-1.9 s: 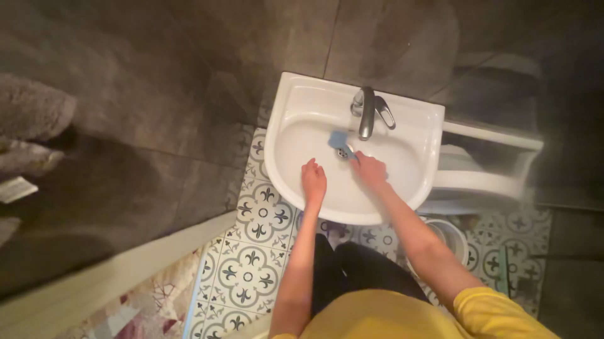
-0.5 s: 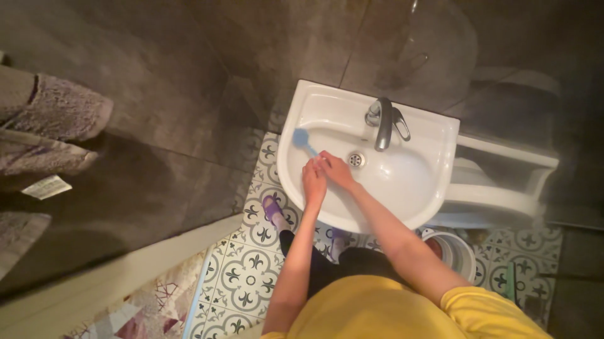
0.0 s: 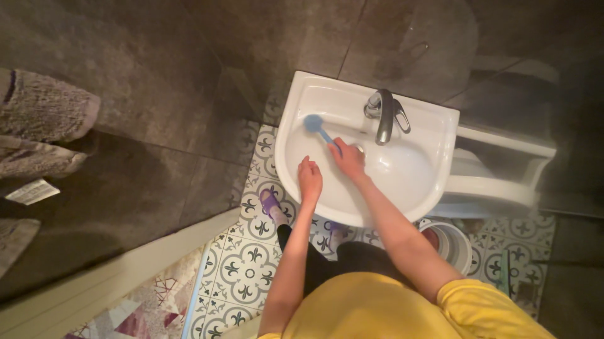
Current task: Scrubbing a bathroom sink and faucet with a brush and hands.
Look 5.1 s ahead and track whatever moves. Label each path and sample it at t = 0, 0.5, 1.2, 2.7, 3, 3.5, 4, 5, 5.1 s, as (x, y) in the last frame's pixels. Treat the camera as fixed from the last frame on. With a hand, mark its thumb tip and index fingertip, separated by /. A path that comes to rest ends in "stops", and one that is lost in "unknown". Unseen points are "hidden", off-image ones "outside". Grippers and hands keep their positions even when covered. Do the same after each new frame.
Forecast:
blue scrub brush: (321, 132) (326, 139) (330, 140) (366, 152) (358, 145) (369, 152) (380, 156) (365, 159) (365, 160)
left hand: (314, 165)/(308, 155) (317, 165)/(313, 156) (316, 166)/(312, 156) (342, 172)/(337, 160) (343, 171)/(339, 160) (346, 171)/(342, 161) (344, 171)/(341, 160) (339, 169)/(335, 158) (337, 170)/(334, 160)
right hand: (327, 147)/(331, 147) (331, 153)/(335, 155) (331, 147)/(337, 147) (369, 167)/(375, 167) (364, 157)/(370, 156) (377, 164)/(376, 166) (386, 166)/(387, 169) (368, 168)/(370, 164) (371, 167)/(371, 164)

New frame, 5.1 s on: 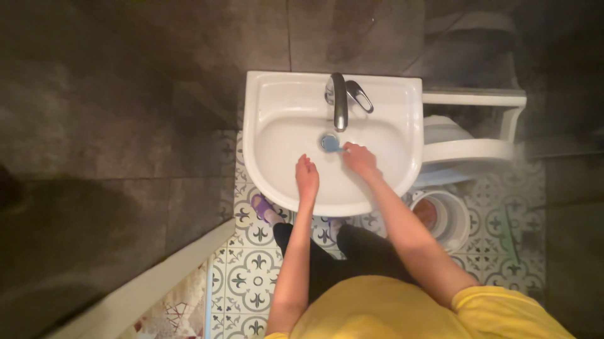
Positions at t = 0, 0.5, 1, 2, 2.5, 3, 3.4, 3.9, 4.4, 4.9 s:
blue scrub brush: (335, 146) (332, 144) (332, 143) (348, 140) (332, 155) (314, 165) (303, 145) (310, 143) (304, 156) (296, 154)
left hand: (309, 162)/(304, 153) (311, 160)/(305, 150) (310, 159)/(305, 150) (307, 161)/(302, 152) (307, 161)/(302, 152) (304, 164)/(299, 155) (293, 168)/(288, 158) (298, 168)/(293, 158) (296, 167)/(295, 162) (289, 171)/(283, 162)
right hand: (343, 152)/(343, 149) (337, 151)/(338, 146) (337, 149)/(337, 145) (353, 145)/(353, 142) (339, 158)/(339, 155) (321, 170)/(320, 166) (313, 150)/(310, 145) (316, 148)/(316, 143) (315, 160)/(314, 156) (307, 158)/(304, 153)

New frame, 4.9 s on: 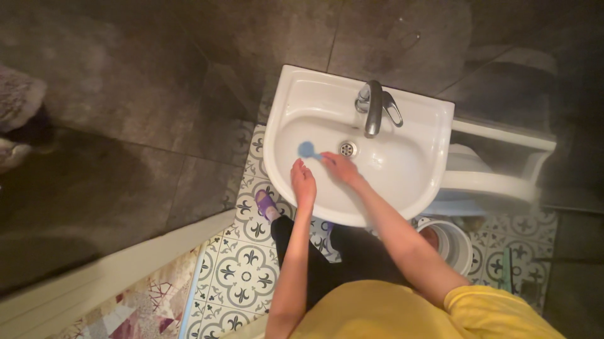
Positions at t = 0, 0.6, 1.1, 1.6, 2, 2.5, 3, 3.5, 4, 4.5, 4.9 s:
blue scrub brush: (312, 153) (304, 138) (296, 145) (285, 162) (294, 142) (297, 130) (292, 152) (307, 173) (320, 189) (330, 197) (324, 193)
left hand: (304, 168)/(299, 158) (304, 166)/(297, 156) (303, 165)/(297, 155) (302, 165)/(301, 161) (296, 164)/(296, 162) (300, 164)/(302, 163) (299, 161)/(301, 159) (293, 164)/(295, 164) (288, 196)/(290, 192) (303, 200)/(305, 196) (310, 201)/(310, 197)
right hand: (323, 159)/(320, 154) (315, 144)/(312, 137) (307, 150)/(303, 143) (304, 167)/(295, 163) (304, 148)/(302, 142) (307, 137)/(306, 130) (306, 157)/(300, 150) (319, 176)/(313, 175) (331, 189)/(326, 187) (340, 198)/(337, 198) (332, 195)/(328, 193)

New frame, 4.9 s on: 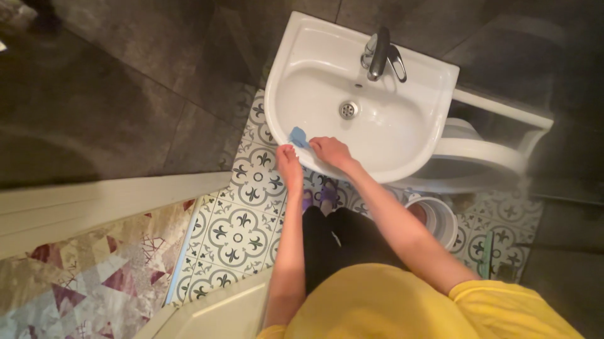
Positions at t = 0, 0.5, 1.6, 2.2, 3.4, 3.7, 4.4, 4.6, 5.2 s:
blue scrub brush: (304, 142) (301, 145) (331, 160) (374, 159) (396, 139) (378, 152) (367, 134) (326, 144) (324, 137)
left hand: (289, 148)/(290, 146) (294, 146)/(294, 144) (307, 149)/(308, 146) (319, 149)/(321, 148) (355, 143)/(354, 140) (350, 141)/(350, 137) (311, 142)/(311, 138) (307, 138)/(308, 133) (303, 126)/(303, 123)
right hand: (312, 144)/(309, 144) (308, 149)/(309, 142) (344, 167)/(340, 166) (377, 167)/(375, 168) (405, 146)/(399, 145) (387, 160)/(380, 158) (373, 139)/(368, 137) (332, 151)/(329, 147) (331, 142)/(328, 138)

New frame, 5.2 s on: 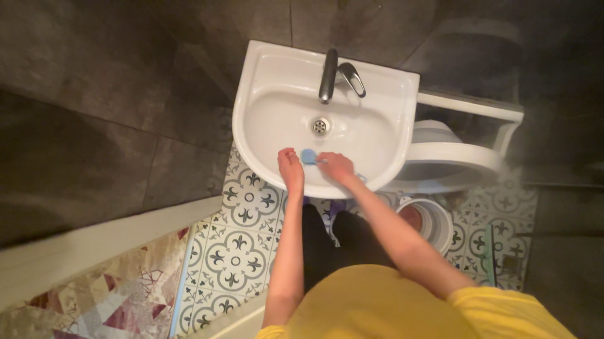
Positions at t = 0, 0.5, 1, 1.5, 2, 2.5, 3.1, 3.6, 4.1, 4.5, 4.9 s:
blue scrub brush: (314, 159) (317, 147) (326, 132) (352, 128) (341, 120) (331, 117) (339, 117) (346, 118) (351, 129) (358, 134) (354, 128)
left hand: (291, 153)/(291, 149) (297, 145)/(296, 138) (294, 141)/(294, 137) (294, 137)/(295, 134) (295, 134)/(296, 130) (295, 132)/(296, 129) (283, 130)/(281, 124) (276, 120)/(274, 117) (278, 121)/(276, 117) (280, 122)/(278, 119) (290, 125)/(289, 122)
right hand: (321, 163)/(318, 159) (323, 154)/(321, 149) (331, 142)/(329, 134) (348, 139)/(360, 135) (340, 134)/(348, 124) (333, 131)/(342, 125) (339, 113)/(328, 116) (348, 115)/(337, 117) (343, 129)/(339, 134) (347, 135)/(352, 139) (340, 131)/(339, 135)

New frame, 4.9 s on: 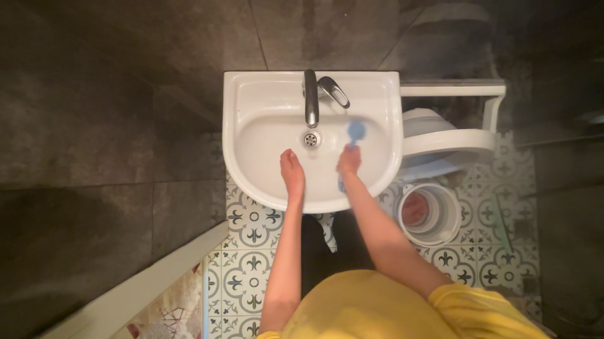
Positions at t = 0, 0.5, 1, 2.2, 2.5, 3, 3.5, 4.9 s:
blue scrub brush: (354, 139) (365, 144) (376, 118) (379, 106) (333, 128) (303, 111) (320, 149) (326, 167)
left hand: (292, 154)/(290, 149) (292, 154)/(290, 149) (301, 153)/(299, 148) (297, 153)/(296, 148) (299, 153)/(297, 148) (284, 157)/(283, 152) (292, 156)/(292, 151) (312, 137)/(312, 132)
right hand: (341, 144)/(340, 148) (356, 148)/(358, 150) (371, 124)/(362, 131) (376, 112)/(367, 123) (334, 138)/(331, 144) (303, 122)/(306, 125) (320, 156)/(326, 161) (340, 114)/(338, 90)

